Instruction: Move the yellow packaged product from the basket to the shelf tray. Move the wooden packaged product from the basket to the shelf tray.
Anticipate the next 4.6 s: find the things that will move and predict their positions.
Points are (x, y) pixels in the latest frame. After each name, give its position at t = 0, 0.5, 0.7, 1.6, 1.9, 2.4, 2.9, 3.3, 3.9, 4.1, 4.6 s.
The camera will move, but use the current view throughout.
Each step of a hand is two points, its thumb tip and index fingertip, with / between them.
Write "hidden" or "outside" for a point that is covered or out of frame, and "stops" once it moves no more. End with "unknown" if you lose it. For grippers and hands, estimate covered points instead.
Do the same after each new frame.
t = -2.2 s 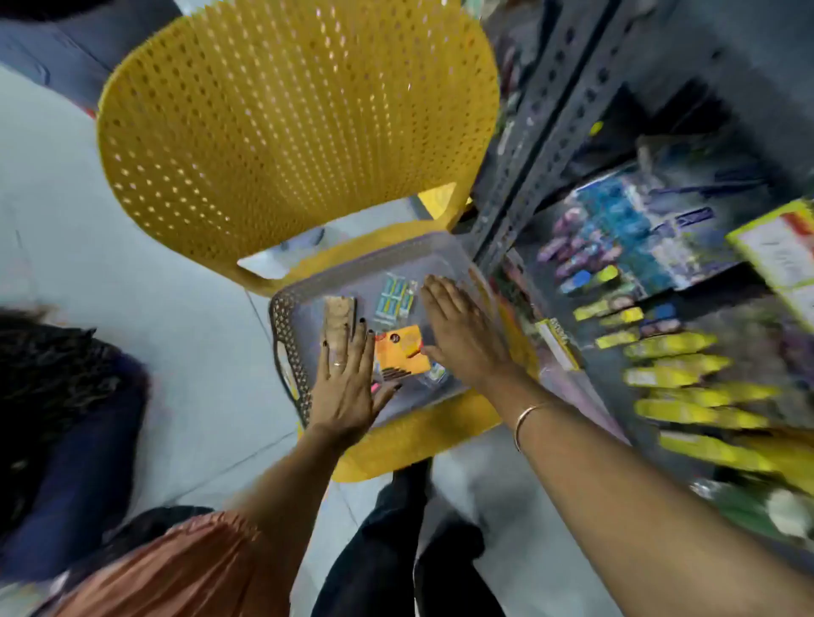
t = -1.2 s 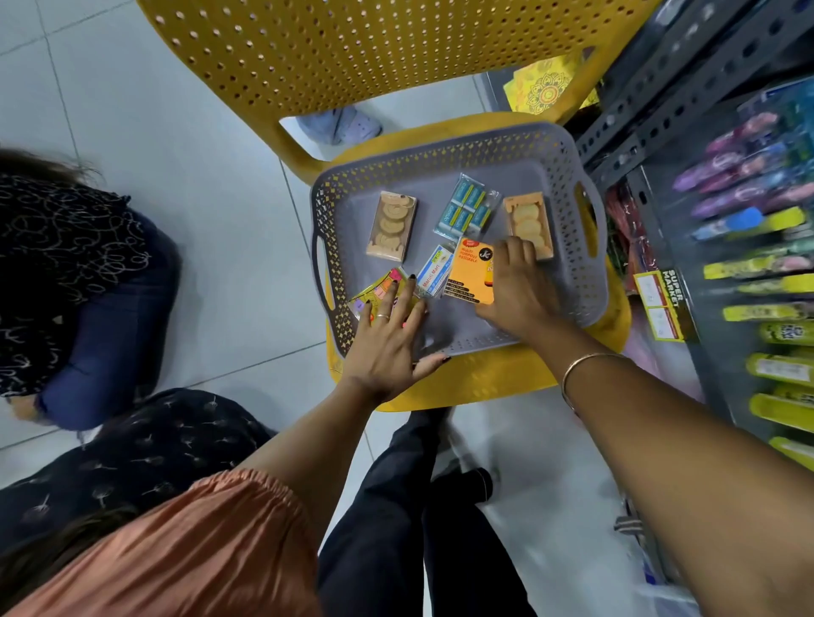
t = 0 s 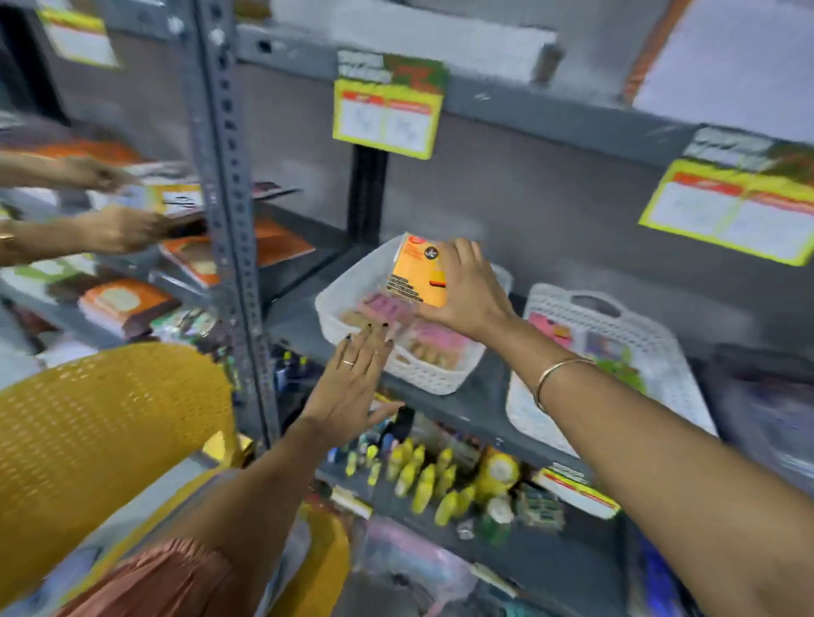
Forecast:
yellow-orange sticky note pack: (420, 270) (590, 339) (579, 374) (544, 399) (545, 399) (543, 392) (543, 392) hidden hidden hidden hidden
orange-tan wooden pack: (246, 525) (246, 525) (246, 525) (246, 525) (246, 525) (246, 525) (246, 525) (246, 525) (241, 522) (238, 521) (208, 417)
left hand: (405, 397)/(384, 339) (509, 438)/(487, 395) (510, 442)/(487, 399) (520, 439)/(502, 386) (521, 438)/(505, 384) (490, 446)/(481, 395) (271, 528)/(241, 513) (264, 606)/outside (267, 616)/(235, 607) (265, 612)/(236, 610) (243, 524)/(208, 510)
right hand: (411, 306)/(436, 255) (580, 374)/(607, 324) (574, 404)/(593, 356) (548, 422)/(548, 386) (549, 423)/(550, 381) (495, 302)/(493, 288) (281, 404)/(273, 382) (249, 524)/(255, 493) (242, 545)/(258, 509) (242, 537)/(255, 501) (211, 437)/(225, 402)

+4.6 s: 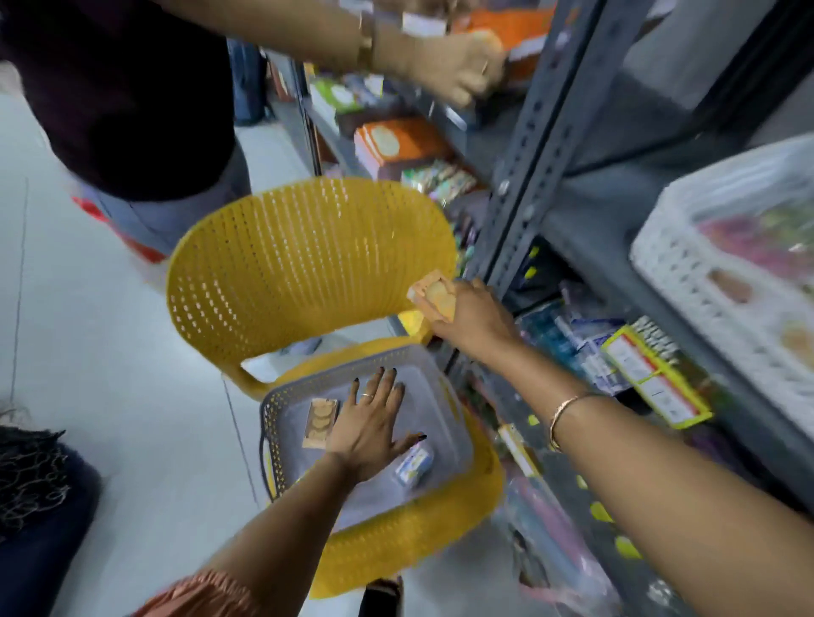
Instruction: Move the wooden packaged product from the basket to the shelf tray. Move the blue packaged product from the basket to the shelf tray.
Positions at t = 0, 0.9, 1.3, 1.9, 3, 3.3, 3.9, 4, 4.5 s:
orange-tan wooden pack: (434, 296) (723, 246) (697, 247) (694, 251) (701, 269) stops
clear case with blue label: (413, 464) (413, 464) (413, 464) (413, 464) (413, 464) (413, 464) (404, 473) (405, 471) (426, 396)
left hand: (426, 424)/(397, 384) (617, 302)/(621, 221) (616, 306)/(623, 224) (614, 305)/(626, 221) (401, 415)/(382, 374) (383, 525)/(364, 481) (375, 533)/(358, 501) (375, 535)/(358, 501) (393, 502)/(374, 457)
right hand: (430, 319)/(453, 288) (710, 277)/(743, 237) (669, 270)/(725, 225) (674, 283)/(732, 226) (449, 345)/(440, 324) (426, 450)/(407, 438) (417, 469)/(403, 453) (416, 472)/(404, 450) (433, 410)/(433, 377)

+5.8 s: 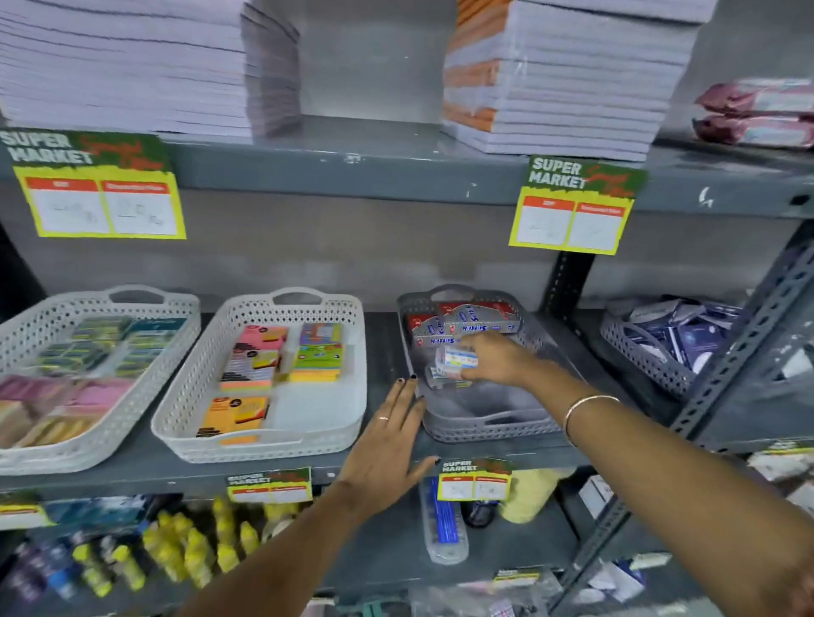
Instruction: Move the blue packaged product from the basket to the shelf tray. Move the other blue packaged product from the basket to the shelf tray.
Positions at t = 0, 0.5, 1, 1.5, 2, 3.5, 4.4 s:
clear case with blue label: (457, 360) (464, 394) (461, 403) stops
left hand: (440, 451)/(416, 400) (423, 470)/(396, 444) (428, 463)/(405, 421) (427, 462)/(407, 415) (403, 484)/(393, 436) outside outside
right hand: (460, 374)/(461, 352) (467, 409)/(463, 381) (470, 415)/(462, 393) (471, 416)/(459, 394) (400, 357)/(402, 335) outside outside

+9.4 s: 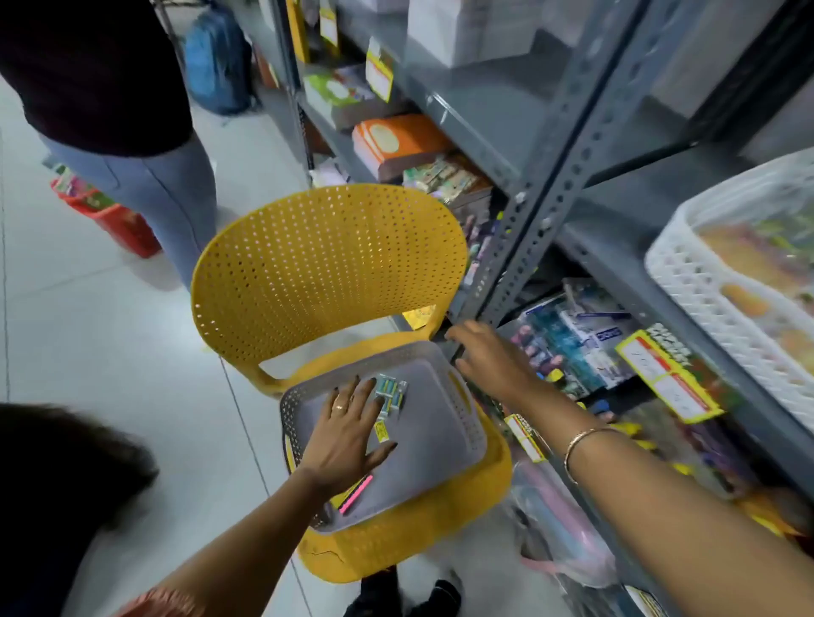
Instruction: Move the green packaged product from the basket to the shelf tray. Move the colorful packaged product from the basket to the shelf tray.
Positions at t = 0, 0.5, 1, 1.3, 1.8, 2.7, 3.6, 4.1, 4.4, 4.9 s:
green striped eraser pack: (389, 393) (380, 405) (401, 391) (428, 324) (679, 142) outside outside stops
left hand: (398, 430)/(377, 401) (395, 506)/(374, 475) (396, 493)/(373, 458) (409, 412)/(380, 377) (568, 300)/(531, 255) (626, 302)/(608, 244) (620, 300)/(625, 234) (371, 401)/(354, 378) (329, 481)/(315, 450) (327, 497)/(316, 459)
right hand: (466, 354)/(451, 334) (400, 400)/(375, 382) (411, 407)/(406, 375) (435, 338)/(438, 306) (662, 179)/(690, 153) outside outside (430, 346)/(423, 330) (373, 459)/(351, 448) (367, 488)/(346, 452)

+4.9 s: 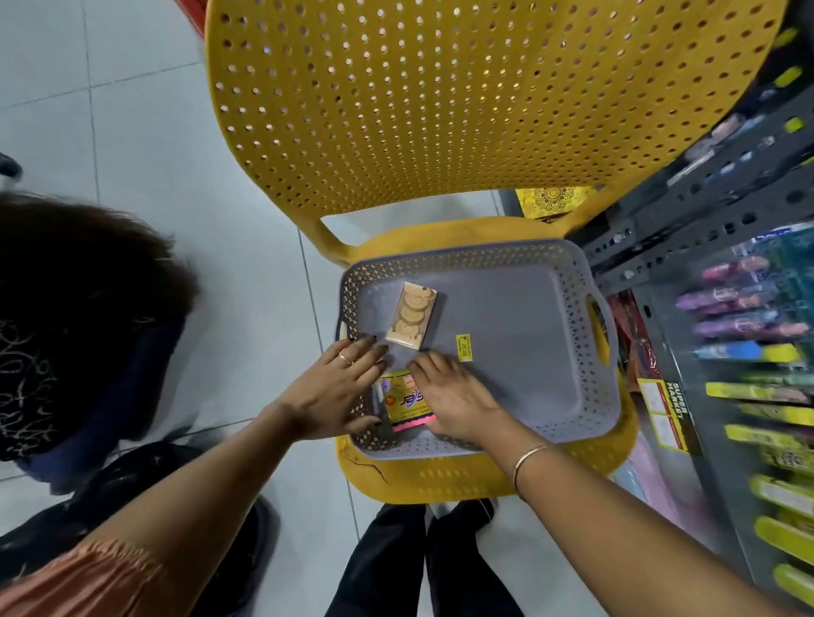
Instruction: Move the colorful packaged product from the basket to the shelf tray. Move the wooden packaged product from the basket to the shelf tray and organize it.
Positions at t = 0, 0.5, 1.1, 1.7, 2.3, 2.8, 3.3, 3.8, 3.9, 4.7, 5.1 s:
colorful yellow and pink pack: (406, 399) (479, 367) hidden hidden hidden hidden hidden hidden hidden hidden hidden
right hand: (430, 414)/(413, 363) (492, 397)/(493, 337) unknown

